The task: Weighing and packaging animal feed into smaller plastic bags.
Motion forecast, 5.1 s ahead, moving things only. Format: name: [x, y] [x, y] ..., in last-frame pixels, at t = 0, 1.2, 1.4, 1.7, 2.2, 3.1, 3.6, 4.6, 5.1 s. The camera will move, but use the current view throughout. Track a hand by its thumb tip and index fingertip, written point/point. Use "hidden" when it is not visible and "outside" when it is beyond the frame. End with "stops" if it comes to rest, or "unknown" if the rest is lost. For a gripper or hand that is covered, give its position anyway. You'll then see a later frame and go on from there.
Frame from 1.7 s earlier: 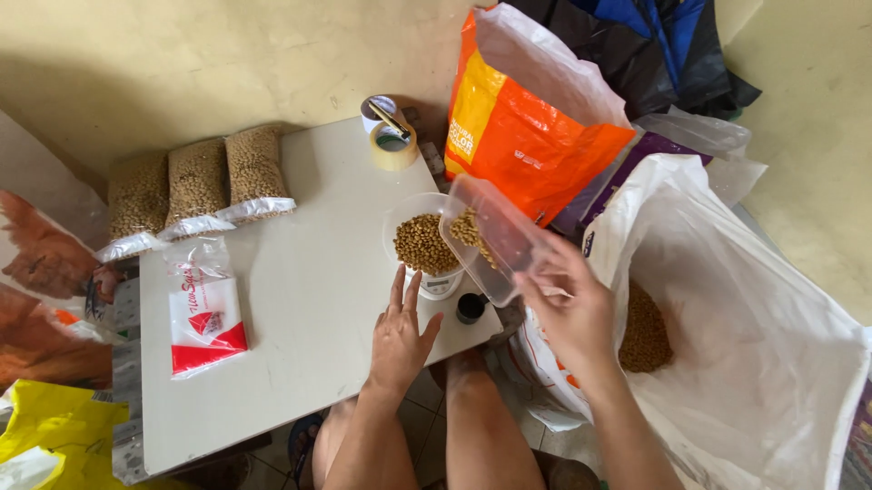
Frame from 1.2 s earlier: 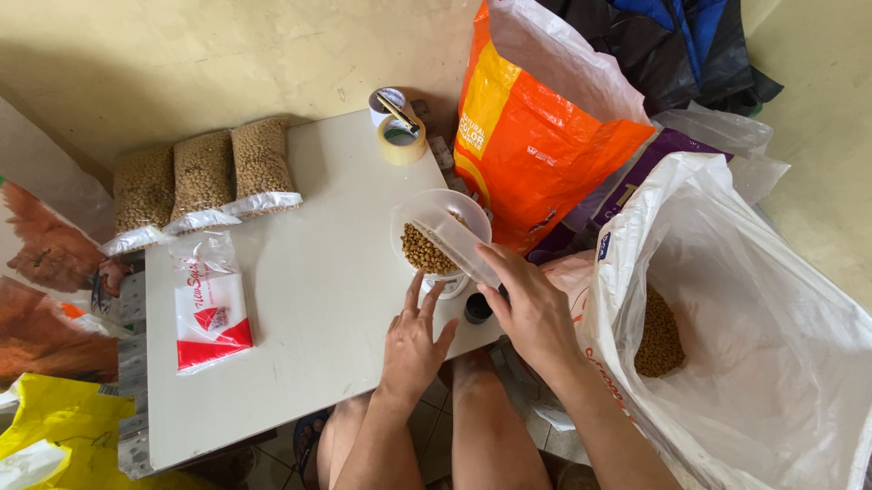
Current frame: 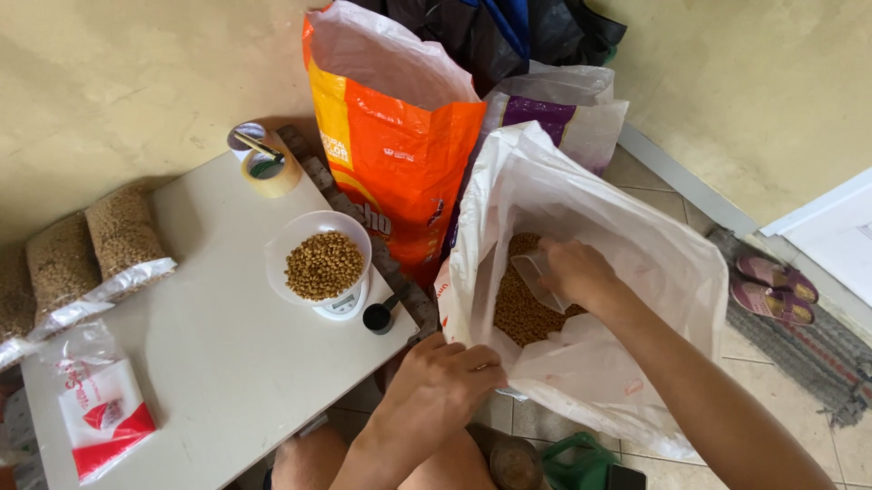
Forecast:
clear rectangular plastic container: [541, 278] [543, 291] [562, 294] [592, 304] [421, 253] [292, 267] [315, 250] [537, 259] [527, 283]
left hand: [478, 375]/[491, 386] [522, 419]/[526, 402] [525, 420]/[530, 390] [438, 395]/[442, 374] [317, 349]/[302, 320] [316, 344]/[295, 309] [345, 349]/[327, 315] [454, 380]/[467, 397] [476, 376]/[482, 391]
right hand: [542, 281]/[543, 255] [573, 302]/[588, 282] [617, 326]/[633, 299] [667, 344]/[662, 327] [483, 287]/[497, 241] [326, 281]/[298, 246] [382, 313]/[380, 257] [537, 266]/[541, 256] [538, 281]/[544, 262]

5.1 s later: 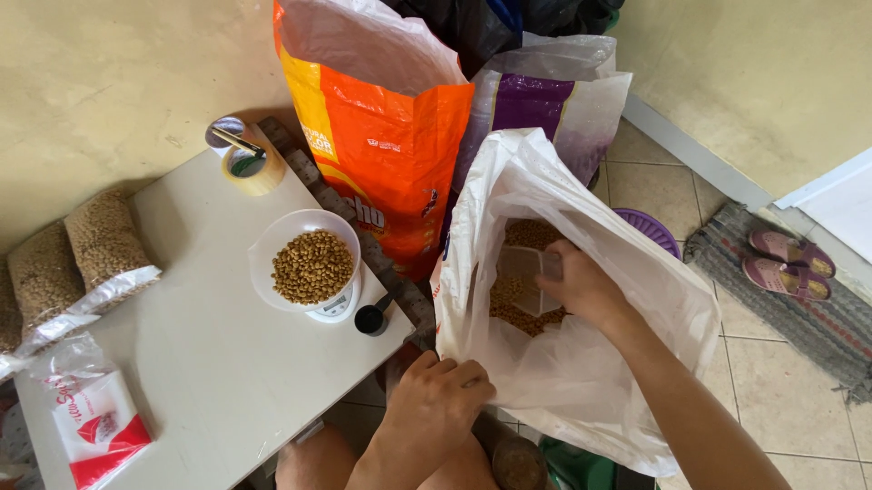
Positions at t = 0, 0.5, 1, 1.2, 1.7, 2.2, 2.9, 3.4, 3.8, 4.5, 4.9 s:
clear rectangular plastic container: [526, 280] [554, 294] [574, 301] [483, 268] [304, 238] [274, 242] [569, 260] [531, 260] [515, 249] [544, 292] [572, 298]
left hand: [470, 387]/[477, 403] [507, 438]/[502, 382] [405, 416]/[394, 370] [354, 382]/[337, 345] [301, 350]/[273, 315] [307, 348]/[279, 314] [427, 398]/[423, 365] [500, 394]/[491, 393] [480, 392]/[481, 392] [483, 417]/[483, 390] [479, 435]/[485, 381]
right hand: [537, 279]/[544, 257] [603, 314]/[622, 288] [664, 345]/[666, 314] [566, 320]/[573, 265] [330, 251]/[338, 200] [309, 270]/[284, 227] [636, 319]/[668, 244] [548, 271]/[542, 261] [541, 263]/[518, 244] [588, 310]/[606, 284] [660, 338]/[660, 316]

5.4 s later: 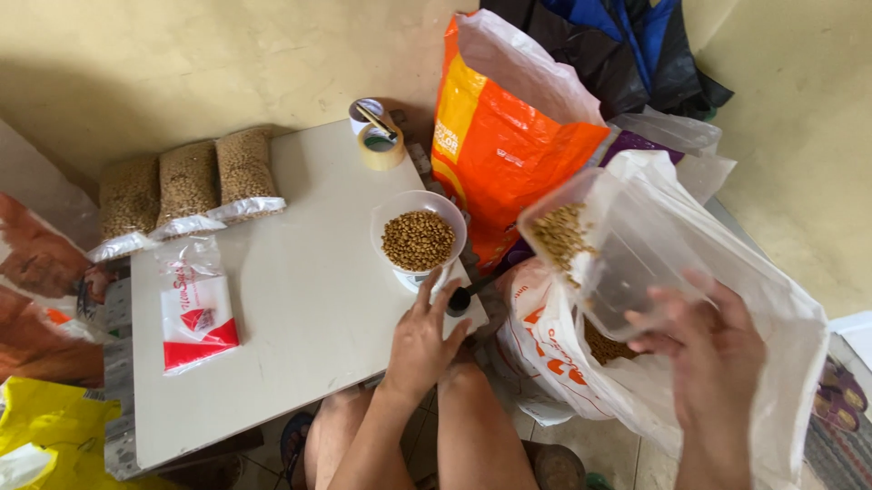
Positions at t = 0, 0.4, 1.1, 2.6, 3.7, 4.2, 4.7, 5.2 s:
clear rectangular plastic container: [608, 250] [456, 212] [409, 214] [634, 296] [687, 311] [643, 260] [448, 216] [449, 215]
left hand: [470, 319]/[457, 280] [419, 305]/[404, 267] [411, 303]/[400, 268] [561, 379]/[577, 390] [604, 387]/[611, 360] [468, 320]/[467, 293] [417, 301]/[401, 262] [425, 306]/[411, 268]
right hand: [669, 298]/[683, 275] [474, 238]/[501, 207] [422, 248]/[434, 208] [641, 308]/[646, 284] [756, 359]/[760, 341] [716, 316]/[732, 275] [476, 238]/[468, 197] [492, 256]/[475, 216]

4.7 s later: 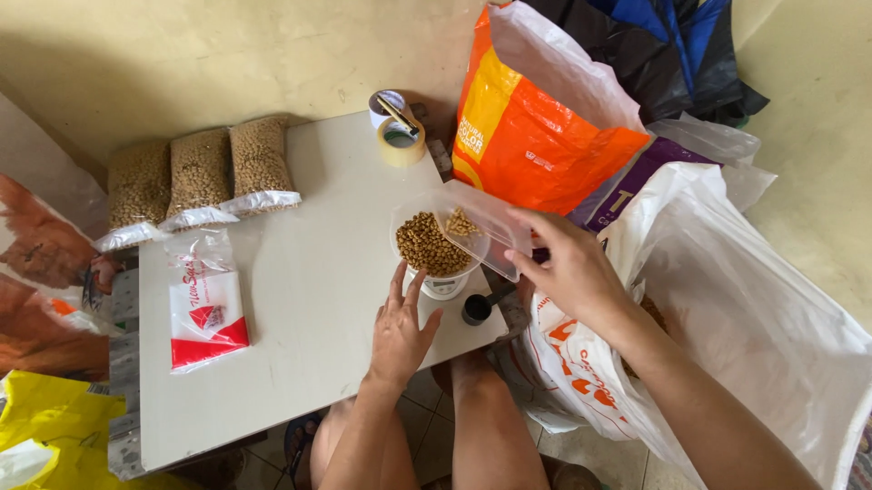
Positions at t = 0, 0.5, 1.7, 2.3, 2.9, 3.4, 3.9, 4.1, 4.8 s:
clear rectangular plastic container: [485, 229] [489, 230] [659, 313] [641, 318] [708, 345] [769, 384] [561, 254] [490, 234] [484, 232]
left hand: [440, 312]/[424, 270] [449, 318]/[435, 277] [604, 405]/[615, 411] [614, 406]/[621, 412] [636, 440]/[650, 411] [635, 466]/[652, 415] [487, 349]/[482, 306] [449, 327]/[436, 282] [441, 321]/[428, 279]
right hand: [514, 254]/[508, 210] [533, 276]/[518, 233] [673, 331]/[671, 306] [649, 321]/[653, 298] [772, 382]/[782, 363] [869, 458]/[863, 434] [625, 289]/[641, 249] [532, 247]/[547, 204] [508, 250]/[504, 207]

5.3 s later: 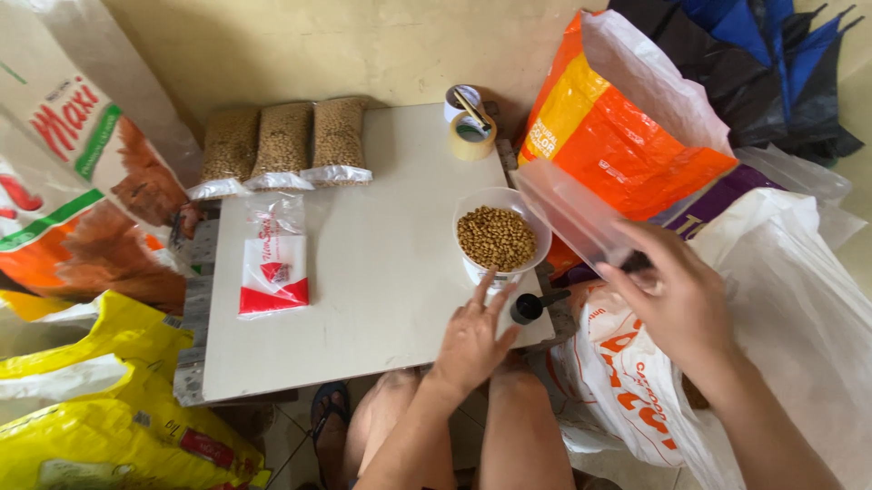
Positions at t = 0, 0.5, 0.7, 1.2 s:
clear rectangular plastic container: [572, 218] [814, 361] [816, 385] [734, 344]
left hand: [520, 326]/[514, 282] [651, 408]/[675, 349] [665, 408]/[726, 378] [652, 404]/[664, 416]
right hand: [603, 271]/[618, 223] [803, 381]/[836, 346] [842, 427]/outside [745, 361]/[746, 326]

